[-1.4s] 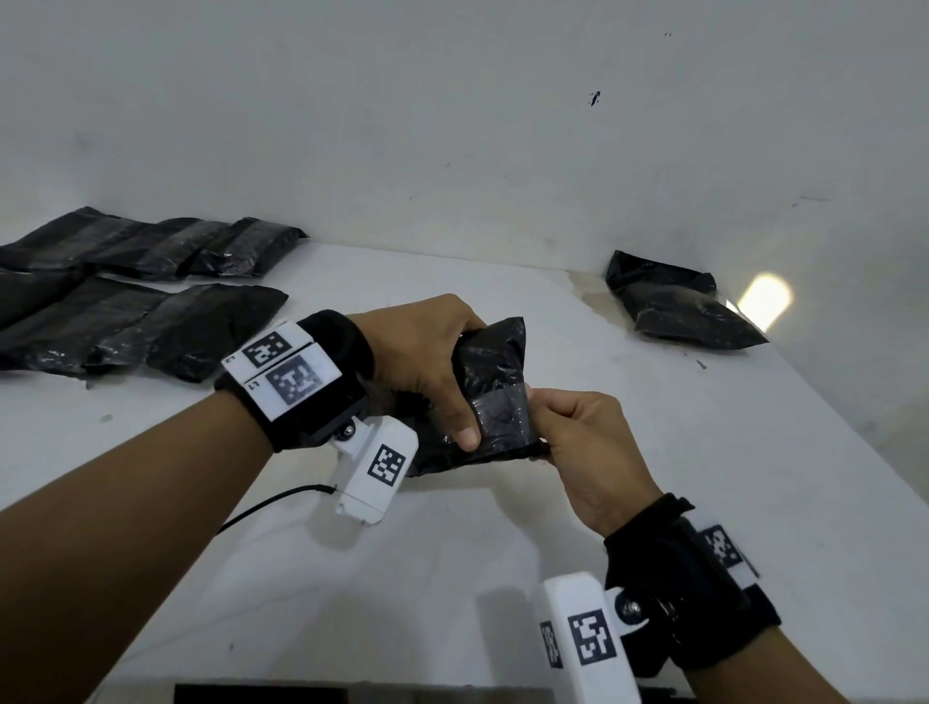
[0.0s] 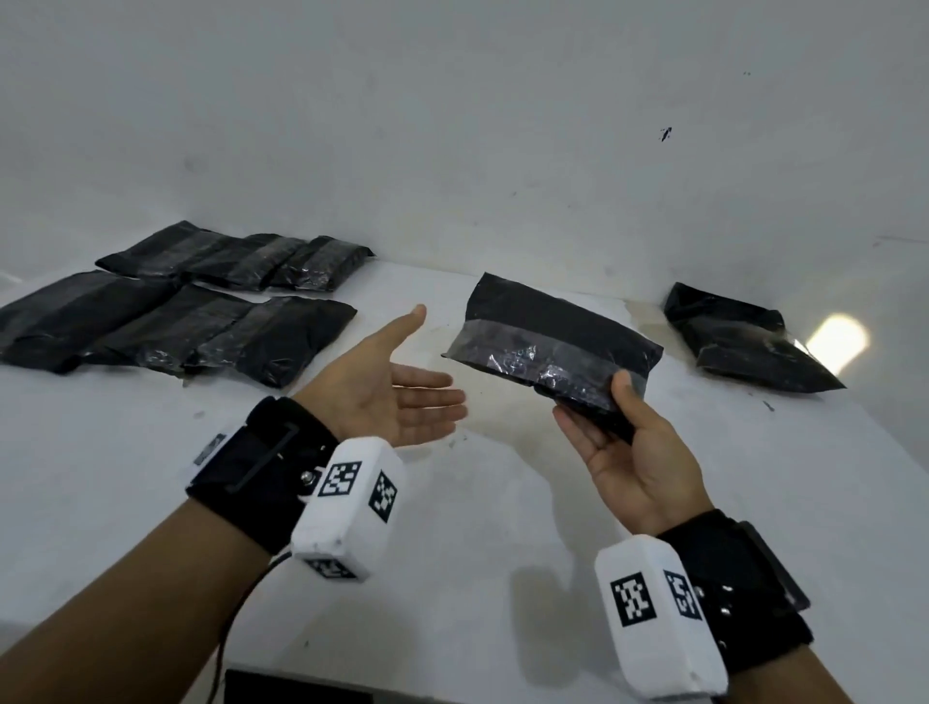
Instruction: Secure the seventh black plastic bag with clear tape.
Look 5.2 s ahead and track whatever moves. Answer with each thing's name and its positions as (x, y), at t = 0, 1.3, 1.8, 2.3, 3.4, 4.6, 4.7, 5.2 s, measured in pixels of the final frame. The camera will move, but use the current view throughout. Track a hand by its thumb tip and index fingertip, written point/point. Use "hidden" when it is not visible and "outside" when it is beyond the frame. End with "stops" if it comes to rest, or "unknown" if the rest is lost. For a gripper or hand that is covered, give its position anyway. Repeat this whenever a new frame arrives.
small taped black plastic bag: (555, 348) (543, 352) (535, 371) (500, 409) (492, 429) (492, 449) stops
left hand: (435, 314)/(450, 386) (454, 325)/(457, 352) (483, 360)/(487, 373) (451, 421)/(446, 416) (445, 432)/(423, 432) (481, 467)/(479, 399) (474, 468)/(477, 397) (470, 447)/(482, 409)
right hand: (615, 374)/(586, 371) (599, 393)/(567, 382) (592, 398)/(557, 393) (556, 420)/(536, 430) (545, 432)/(550, 459) (511, 468)/(512, 405) (516, 469)/(515, 406) (514, 445)/(504, 408)

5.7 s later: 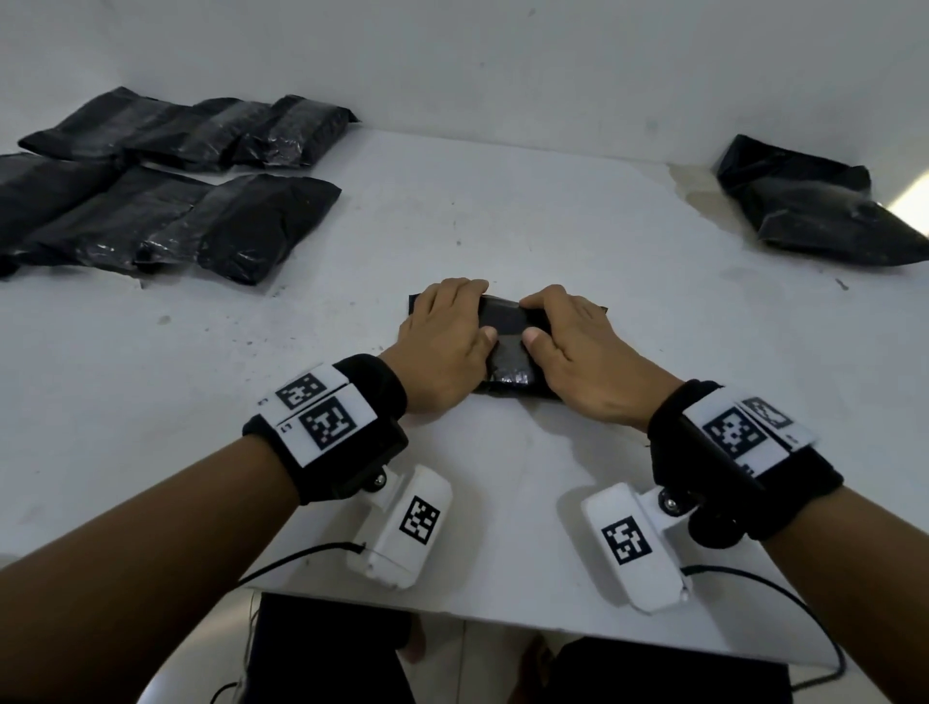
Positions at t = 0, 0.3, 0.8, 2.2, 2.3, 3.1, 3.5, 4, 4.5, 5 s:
left hand: (487, 326)/(482, 284) (460, 327)/(481, 285) (499, 322)/(481, 278) (454, 379)/(473, 294) (449, 380)/(475, 294) (459, 378)/(475, 295) (496, 343)/(482, 287) (497, 323)/(480, 283) (462, 325)/(477, 286) (423, 282)/(396, 304)
right hand: (528, 330)/(522, 314) (556, 331)/(521, 312) (510, 316)/(516, 315) (560, 390)/(526, 306) (569, 393)/(525, 306) (561, 387)/(524, 307) (535, 340)/(522, 312) (533, 335)/(528, 312) (581, 346)/(543, 307) (596, 316)/(629, 307)

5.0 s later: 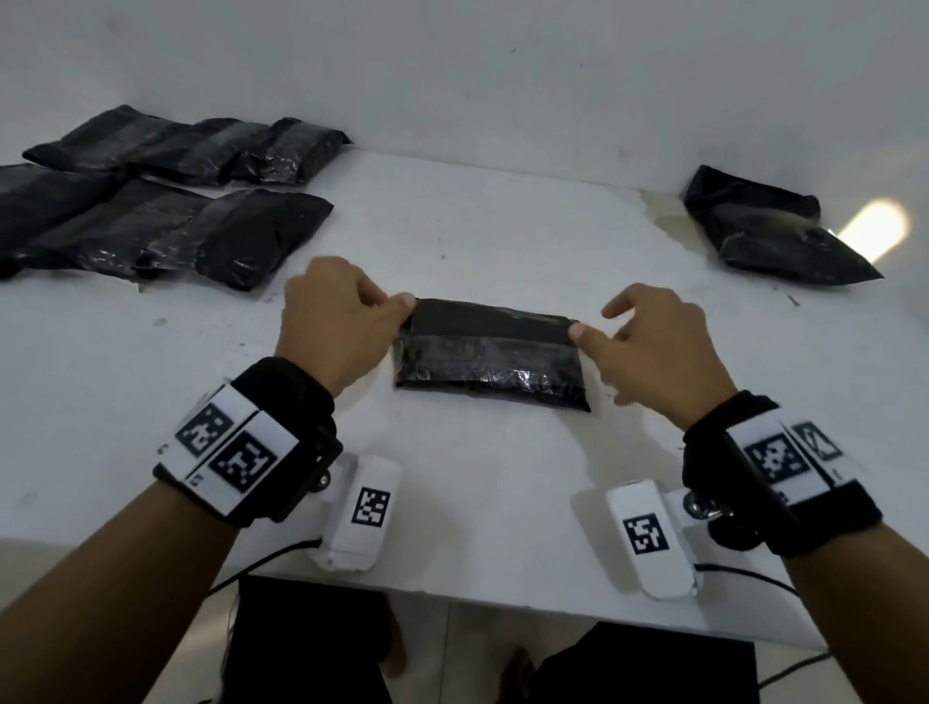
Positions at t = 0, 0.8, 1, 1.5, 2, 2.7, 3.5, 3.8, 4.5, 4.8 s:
small taped black plastic bag: (491, 351) (499, 324) (511, 274) (474, 193) (481, 254) (492, 294) (478, 301) (473, 300) (483, 303) (470, 301)
left hand: (409, 289)/(384, 310) (429, 320)/(401, 318) (430, 284)/(415, 294) (520, 155)/(524, 219) (386, 259)/(422, 251) (406, 287)/(445, 275) (431, 279)/(445, 278) (420, 283)/(434, 273) (415, 265)/(433, 261) (398, 262)/(425, 263)
right hand: (568, 323)/(599, 316) (565, 316)/(577, 327) (586, 254)/(598, 262) (469, 260)/(467, 226) (617, 273)/(580, 307) (536, 273)/(540, 284) (520, 302)/(519, 281) (522, 313)/(518, 276) (556, 267)/(528, 274) (571, 265)/(519, 283)

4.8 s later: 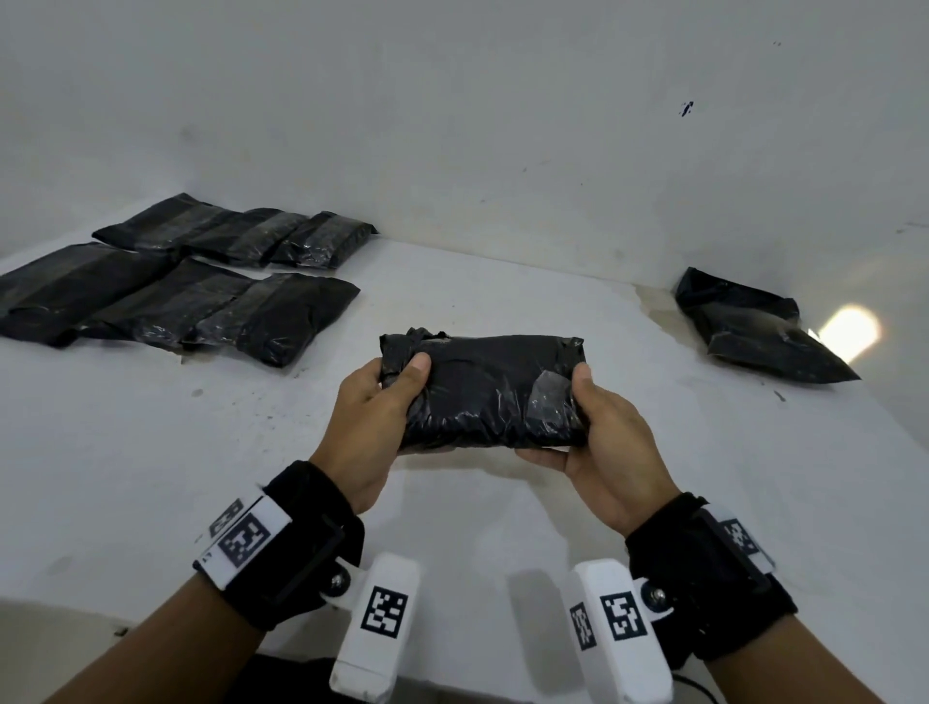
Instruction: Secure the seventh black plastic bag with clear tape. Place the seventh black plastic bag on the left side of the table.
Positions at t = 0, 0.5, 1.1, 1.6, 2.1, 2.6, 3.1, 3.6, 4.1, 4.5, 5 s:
small taped black plastic bag: (485, 390) (480, 396) (448, 357) (483, 335) (522, 353) (492, 337) (445, 336) (426, 299) (412, 273) (407, 259) (416, 255)
left hand: (424, 355)/(446, 355) (402, 357)/(432, 356) (427, 361)/(413, 327) (522, 439)/(516, 316) (443, 312)/(425, 340) (435, 334)/(441, 337) (418, 357)/(419, 328) (383, 294)/(399, 290) (417, 267)/(421, 283) (422, 258)/(422, 270) (428, 273)/(406, 290)
right hand: (575, 363)/(529, 376) (554, 378)/(523, 387) (523, 371)/(548, 363) (487, 317)/(483, 317) (596, 341)/(557, 333) (523, 367)/(531, 336) (476, 352)/(478, 322) (465, 292)/(447, 290) (443, 254)/(452, 254) (462, 276)/(471, 254) (471, 304)/(470, 282)

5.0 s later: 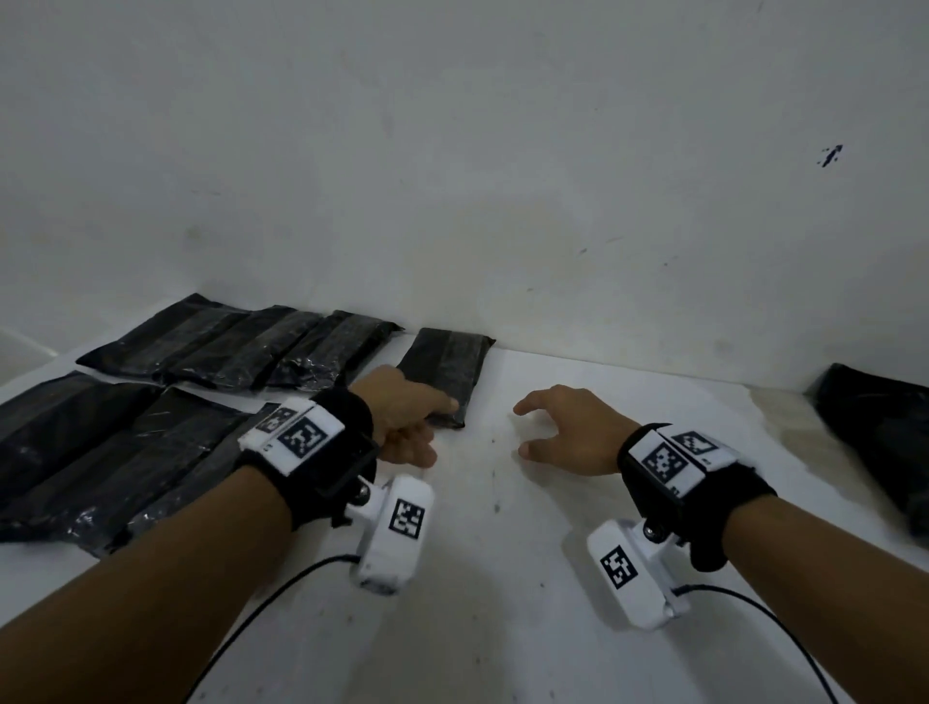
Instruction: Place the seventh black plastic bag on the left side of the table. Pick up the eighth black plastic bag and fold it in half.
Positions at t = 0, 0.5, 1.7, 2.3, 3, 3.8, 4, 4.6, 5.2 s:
large loose black plastic bag: (881, 433) (881, 433) (866, 448) (821, 470) (558, 581) (576, 554) (577, 532) (531, 453) (517, 439)
left hand: (455, 406)/(428, 427) (439, 417)/(465, 382) (887, 494)/(885, 494) (875, 509)/(850, 508) outside (478, 561)/(483, 573) (467, 540)/(482, 548) (298, 541)/(347, 562) (356, 698)/(391, 604)
right hand: (517, 444)/(515, 404) (522, 463)/(524, 422) outside outside (691, 703)/outside (717, 675)/(703, 663) (753, 679)/(736, 674) outside/(767, 655) (749, 570)/(696, 553)

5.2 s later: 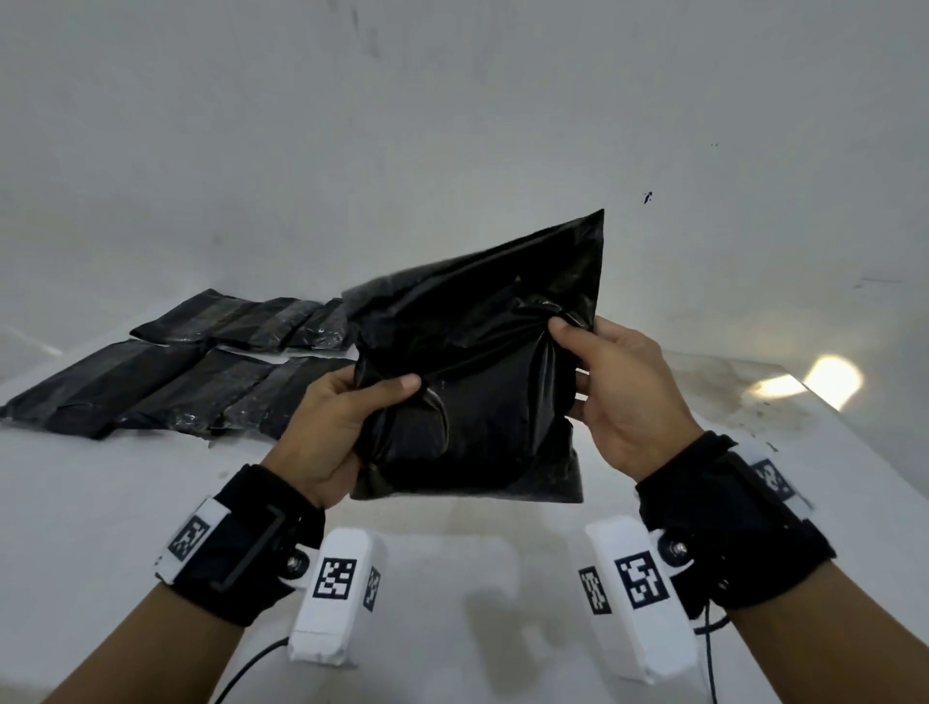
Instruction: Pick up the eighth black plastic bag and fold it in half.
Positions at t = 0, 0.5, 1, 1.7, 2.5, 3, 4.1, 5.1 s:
large loose black plastic bag: (472, 377) (470, 365) (464, 373) (452, 380) (451, 417) (458, 485) (469, 488) (474, 480)
left hand: (415, 386)/(421, 373) (406, 351)/(416, 337) (403, 361)/(413, 344) (395, 373)/(408, 360) (402, 392)/(413, 383) (402, 466)/(408, 469) (388, 446)/(389, 443) (402, 462)/(402, 450)
right hand: (549, 325)/(534, 324) (523, 366)/(505, 362) (546, 370)/(529, 371) (532, 414)/(519, 403) (508, 403)/(491, 405) (507, 485)/(499, 479) (543, 452)/(520, 448) (552, 471)/(536, 452)

